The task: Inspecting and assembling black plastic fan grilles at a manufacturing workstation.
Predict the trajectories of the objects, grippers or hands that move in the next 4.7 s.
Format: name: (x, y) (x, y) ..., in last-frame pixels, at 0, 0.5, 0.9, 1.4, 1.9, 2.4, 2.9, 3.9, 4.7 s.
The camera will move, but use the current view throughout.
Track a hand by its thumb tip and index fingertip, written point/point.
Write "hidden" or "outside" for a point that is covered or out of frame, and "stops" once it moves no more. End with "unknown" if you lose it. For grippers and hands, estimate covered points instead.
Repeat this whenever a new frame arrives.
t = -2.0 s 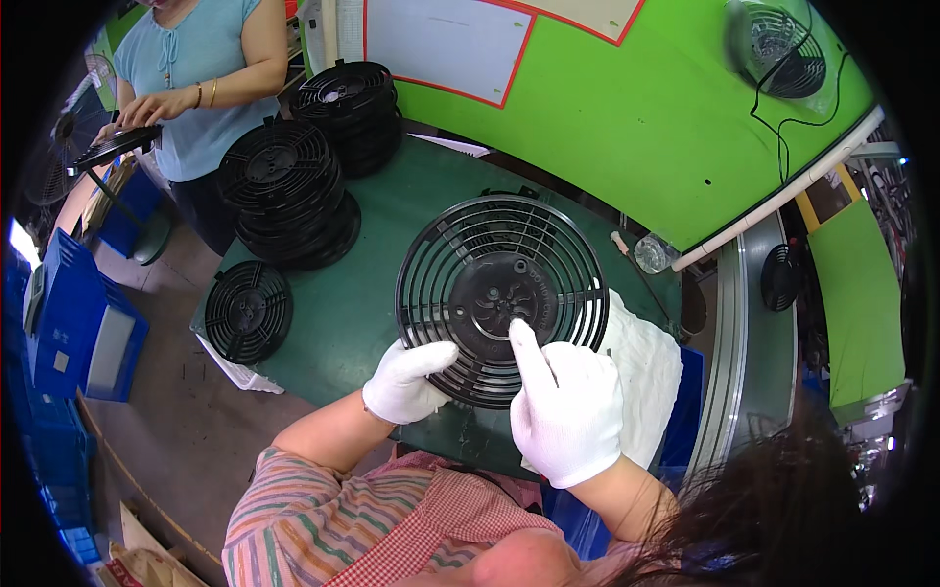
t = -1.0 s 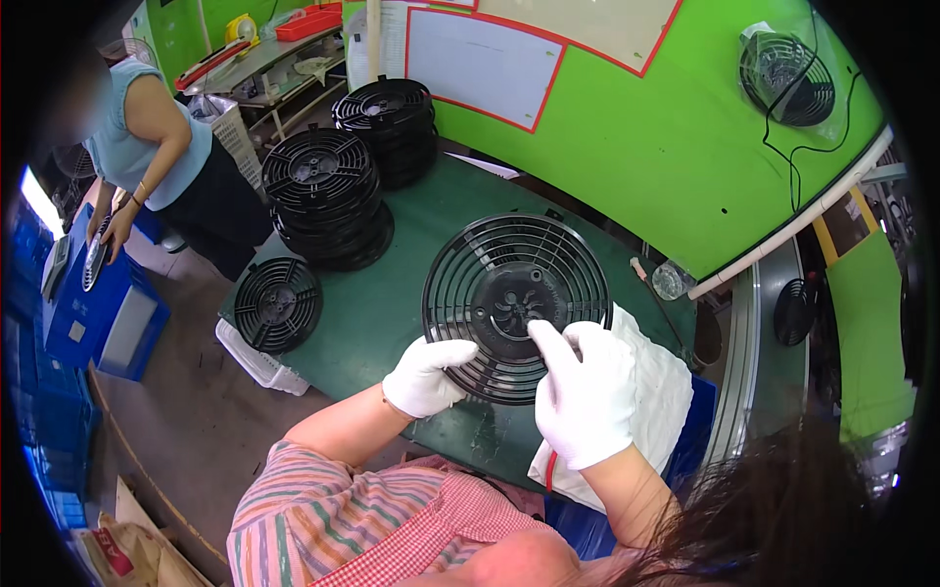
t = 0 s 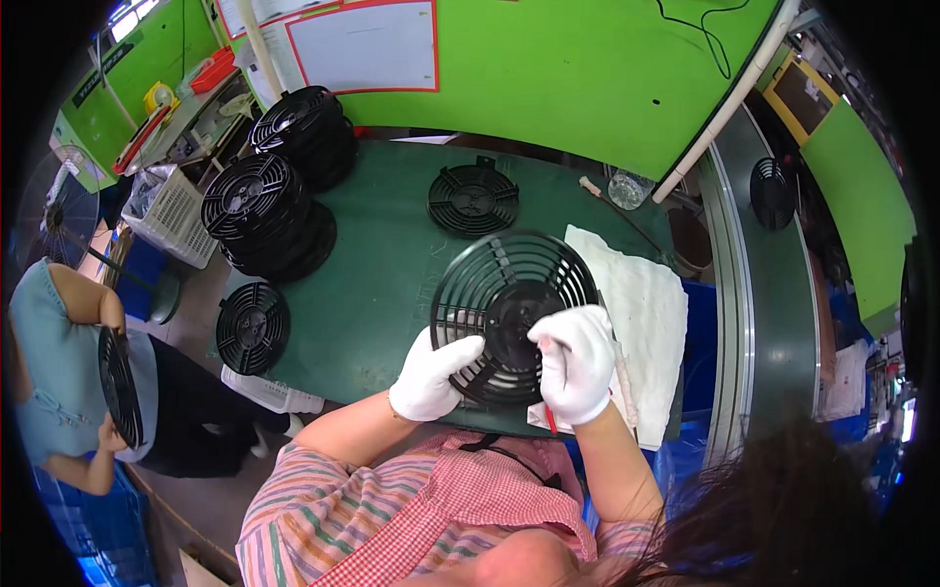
black round plastic fan grille: (514, 317) (520, 319) (542, 297) (553, 296) (552, 302) stops
left hand: (476, 344)/(495, 319) (495, 332)/(514, 314) (531, 317)/(535, 300) (537, 313)/(548, 299) (540, 313)/(551, 303) stops
right hand: (540, 338)/(538, 339) (565, 328)/(553, 332) (568, 327)/(559, 325) (581, 313)/(575, 303) stops

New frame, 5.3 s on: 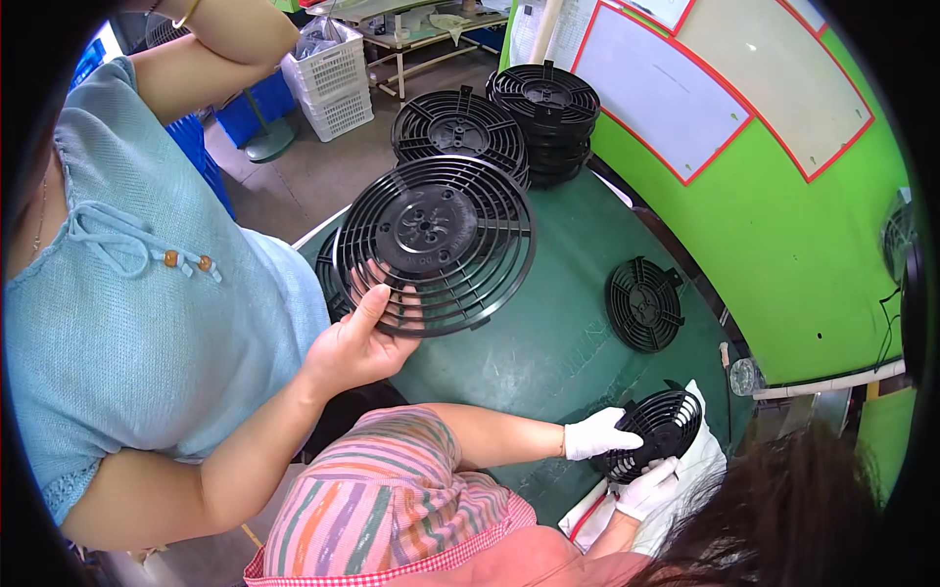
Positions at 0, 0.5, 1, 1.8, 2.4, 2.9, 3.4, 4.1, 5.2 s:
black round plastic fan grille: (651, 433) (652, 430) (654, 423) (636, 431) (633, 434) (656, 395) (660, 464) (656, 472) (648, 393)
left hand: (639, 444)/(651, 436) (638, 447)/(648, 438) (636, 441)/(647, 432) (619, 439)/(633, 431) (610, 448)/(622, 437) (619, 414)/(645, 404) (636, 461)/(649, 467) (626, 464)/(643, 473) (616, 389)/(632, 379)
right hand: (677, 460)/(662, 459) (669, 461)/(642, 471) (672, 445)/(658, 461) (649, 444)/(637, 452) (645, 446)/(625, 457) (663, 482)/(649, 472) (657, 501)/(652, 487) (651, 519)/(645, 500) (636, 544)/(650, 538)

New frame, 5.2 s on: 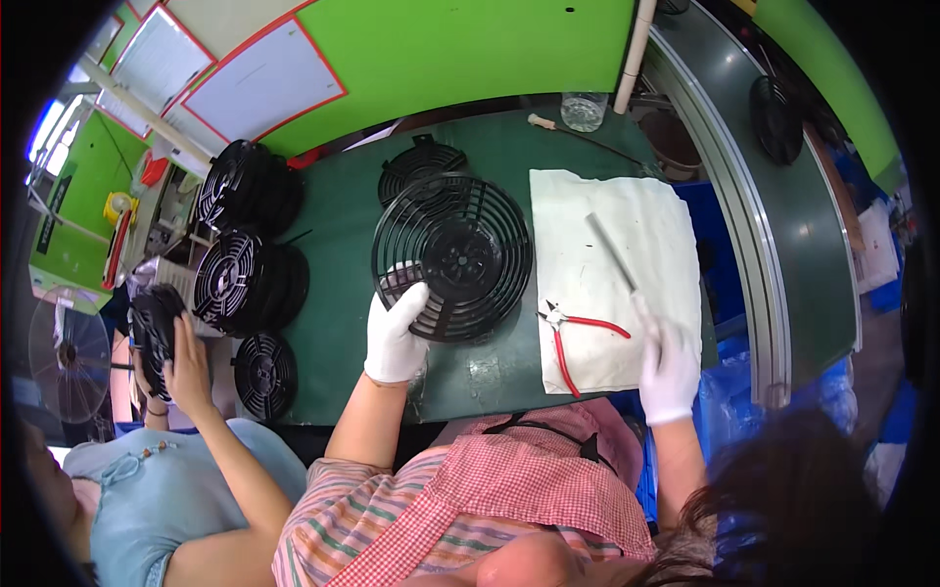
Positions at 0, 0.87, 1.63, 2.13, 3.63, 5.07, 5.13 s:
black round plastic fan grille: (452, 255) (495, 284) (489, 294) (413, 290) (495, 288) (515, 285) (514, 282)
metal file with wrapped handle: (636, 293) (544, 333) (496, 294) (435, 283) (553, 292) (567, 314) (563, 315)
left hand: (418, 289)/(427, 264) (476, 338)/(482, 306) (465, 354)/(473, 326) (416, 370)/(412, 336) (492, 340)/(475, 318) (506, 330)/(498, 309) (503, 328)/(497, 307)
right hand: (648, 340)/(655, 322) (569, 363)/(559, 369) (545, 324)/(540, 308) (511, 273)/(492, 277) (565, 317)/(571, 287) (571, 331)/(574, 318) (568, 330)/(567, 324)

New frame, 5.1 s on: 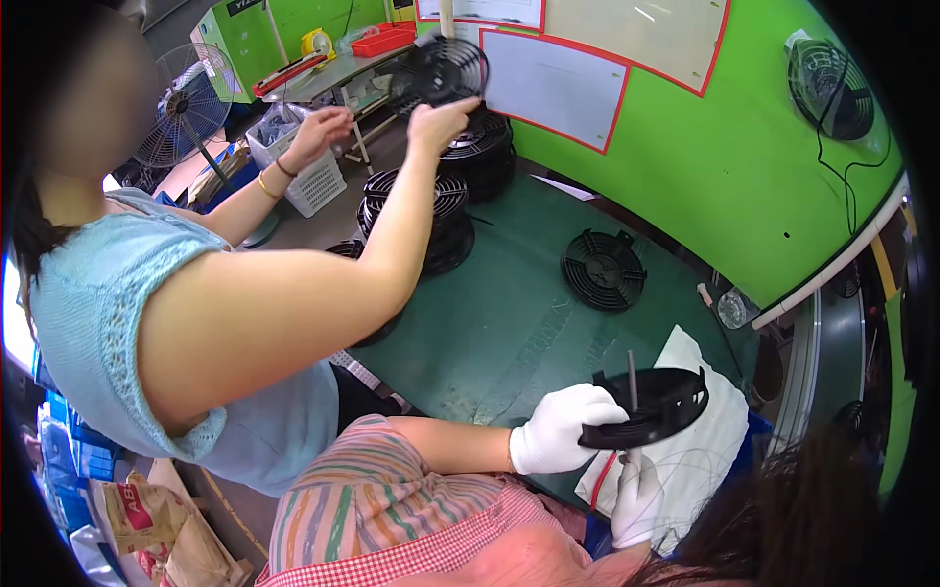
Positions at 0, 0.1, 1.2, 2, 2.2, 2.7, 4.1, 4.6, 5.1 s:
black round plastic fan grille: (643, 408) (645, 406) (635, 439) (643, 405) (644, 393) (636, 388) (640, 441) (651, 495) (654, 434)
metal file with wrapped handle: (636, 448) (634, 447) (613, 427) (676, 518) (697, 503) (671, 480) (622, 469) (622, 480) (635, 475)
left hand: (610, 432)/(623, 415) (608, 429)/(623, 413) (587, 474)/(614, 449) (601, 447)/(613, 413) (611, 435)/(620, 403) (607, 413)/(617, 393) (601, 463)/(630, 445) (604, 501)/(637, 487) (606, 464)/(638, 445)
right hand: (632, 461)/(635, 453) (632, 459)/(628, 453) (617, 501)/(626, 486) (672, 502)/(658, 500) (697, 507)/(673, 505) (662, 490)/(647, 489) (623, 497)/(619, 494) (609, 501)/(617, 480) (637, 512)/(629, 510)

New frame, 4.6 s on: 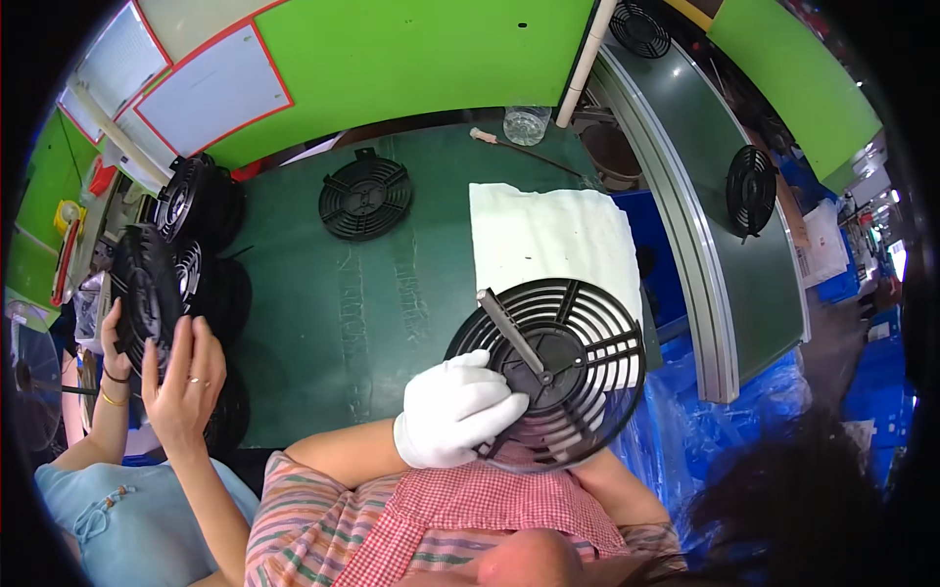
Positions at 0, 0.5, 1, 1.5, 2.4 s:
black round plastic fan grille: (545, 374) (491, 319) (483, 323) (436, 296) (385, 313)
metal file with wrapped handle: (532, 361) (542, 346) (552, 331) (549, 293) (548, 290)
left hand: (495, 420)/(510, 388) (462, 387)/(467, 352) (448, 382)/(460, 363) (416, 354)/(404, 328) (351, 344)/(322, 354)
right hand: (529, 394)/(524, 368) (565, 383)/(560, 384) (574, 358)/(580, 349) (559, 304)/(562, 290) (540, 475)/(529, 468)

